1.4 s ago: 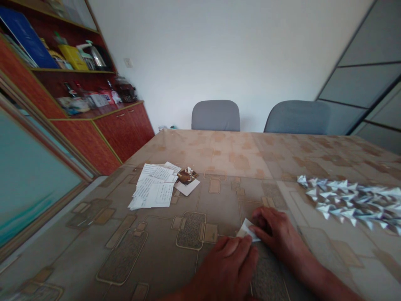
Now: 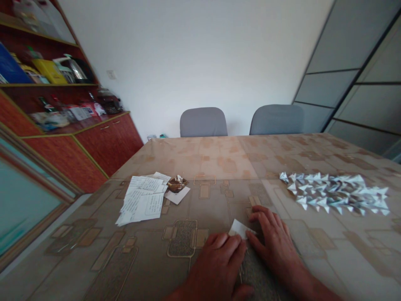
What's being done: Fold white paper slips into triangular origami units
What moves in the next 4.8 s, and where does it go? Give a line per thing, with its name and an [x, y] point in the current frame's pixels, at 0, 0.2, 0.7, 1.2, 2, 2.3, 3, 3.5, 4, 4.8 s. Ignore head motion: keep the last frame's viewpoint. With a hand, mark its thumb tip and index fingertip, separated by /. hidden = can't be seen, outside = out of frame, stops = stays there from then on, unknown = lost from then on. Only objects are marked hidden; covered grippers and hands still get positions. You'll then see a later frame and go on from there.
white paper slip: [241, 231] [240, 231] [240, 230] [237, 233] [237, 233] [238, 232] [237, 233] [241, 239] stops
left hand: [255, 300]/[248, 248] [254, 298]/[247, 247] [253, 298]/[247, 247] [235, 288]/[227, 248] [233, 255]/[230, 250] [235, 243]/[231, 241] [227, 247]/[225, 240] [233, 255]/[229, 248] [224, 266]/[228, 256] [230, 285]/[234, 249]
right hand: [253, 231]/[250, 222] [260, 232]/[257, 225] [254, 229]/[251, 219] [257, 230]/[252, 219] [250, 235]/[243, 236] [245, 242]/[240, 238] [246, 236]/[240, 223] [242, 236]/[247, 240] [242, 235]/[244, 242] [243, 236]/[243, 241]

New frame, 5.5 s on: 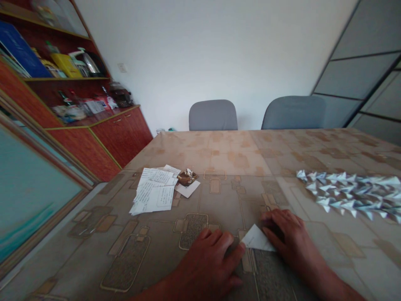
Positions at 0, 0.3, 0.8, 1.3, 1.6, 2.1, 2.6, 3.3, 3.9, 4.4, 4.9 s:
left hand: [241, 285]/[244, 247] [239, 283]/[245, 246] [236, 285]/[241, 249] [235, 281]/[241, 250] [235, 273]/[240, 248] [246, 248]/[241, 244] [246, 240]/[246, 248] [246, 237]/[251, 241] [240, 235]/[247, 241] [237, 225]/[240, 233] [238, 224]/[238, 232]
right hand: [266, 228]/[263, 227] [258, 238]/[255, 225] [275, 236]/[270, 222] [264, 240]/[261, 221] [286, 244]/[276, 228] [258, 239]/[258, 245] [260, 235]/[264, 250] [264, 234]/[264, 243] [263, 233]/[260, 238] [273, 220]/[273, 228] [267, 227]/[264, 227]

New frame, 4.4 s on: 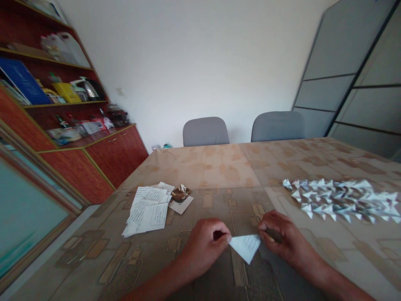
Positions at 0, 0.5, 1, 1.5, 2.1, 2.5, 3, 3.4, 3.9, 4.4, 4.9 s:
white paper slip: [246, 247] [246, 249] [244, 242] [244, 242] [241, 240] [245, 248] [250, 249] [250, 250] [248, 244] [244, 243] [242, 243]
left hand: [228, 239]/[232, 247] [230, 237]/[231, 246] [227, 223]/[224, 236] [237, 241]/[237, 230] [232, 230]/[235, 229] [231, 238]/[236, 231] [250, 261]/[252, 244] [245, 258]/[236, 262] [236, 257]/[236, 259] [236, 253]/[236, 248] [258, 295]/[254, 277]
right hand: [262, 230]/[262, 239] [255, 237]/[253, 238] [258, 235]/[258, 241] [257, 234]/[256, 241] [255, 241]/[251, 241] [255, 243]/[250, 232] [255, 244]/[250, 249] [257, 248]/[250, 248] [275, 259]/[252, 247] [249, 236]/[256, 245] [249, 237]/[255, 244]

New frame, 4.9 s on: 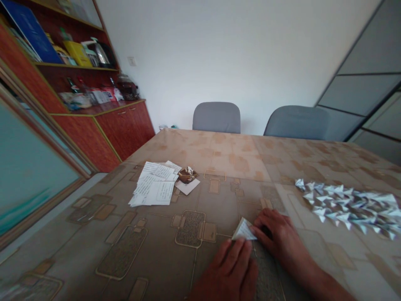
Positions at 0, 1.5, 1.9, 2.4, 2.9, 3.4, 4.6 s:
left hand: [256, 281]/[254, 265] [253, 277]/[254, 261] [252, 275]/[255, 261] [252, 266]/[253, 259] [252, 265]/[254, 259] [254, 267]/[254, 260] [238, 240]/[237, 240]
right hand: [251, 228]/[257, 235] [251, 224]/[259, 234] [250, 224]/[257, 233] [258, 225]/[256, 211] [263, 230]/[261, 208] [255, 229]/[255, 210] [257, 230]/[248, 224]

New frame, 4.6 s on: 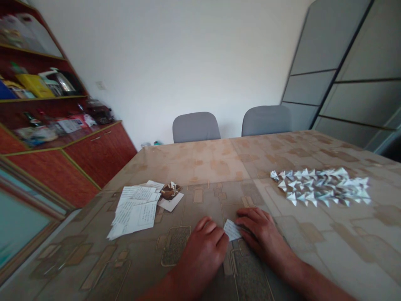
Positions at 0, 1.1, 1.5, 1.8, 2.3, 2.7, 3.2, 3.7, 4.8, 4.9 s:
white paper slip: [233, 231] [235, 247] [244, 231] [237, 249] [230, 241] [229, 243] [227, 245] [232, 237] [241, 250] [240, 250]
left hand: [227, 245]/[225, 246] [222, 241]/[227, 245] [209, 225]/[214, 230] [231, 241]/[233, 245] [222, 228]/[222, 235] [223, 228]/[223, 236] [223, 225]/[223, 236] [228, 240]/[226, 212] [237, 260]/[230, 263] [236, 259]/[230, 262]
right hand: [243, 230]/[234, 226] [240, 237]/[242, 246] [250, 224]/[250, 233] [243, 238]/[243, 246] [249, 223]/[245, 223] [240, 246]/[235, 244] [239, 246]/[234, 245] [244, 235]/[239, 232] [245, 247]/[244, 254] [247, 248]/[246, 256]

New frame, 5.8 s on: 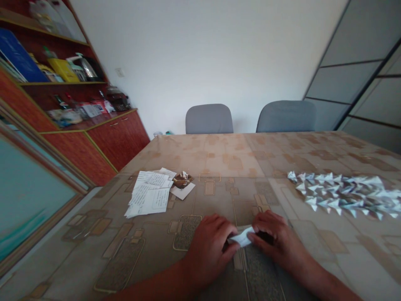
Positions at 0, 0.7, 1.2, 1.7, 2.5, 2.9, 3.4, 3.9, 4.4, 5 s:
left hand: [238, 243]/[235, 237] [240, 250]/[243, 236] [242, 265]/[243, 246] [241, 265]/[242, 246] outside/[240, 245] [256, 295]/[241, 244] [251, 299]/[236, 245] [247, 286]/[235, 246] [240, 246]/[234, 242] [233, 238]/[239, 238]
right hand: [249, 233]/[256, 242] [250, 228]/[251, 233] [250, 228]/[254, 233] [250, 228]/[254, 234] [250, 227]/[252, 232] [254, 226]/[252, 213] [260, 228]/[255, 206] [252, 231]/[247, 207] [247, 240]/[241, 238] [252, 235]/[251, 243]

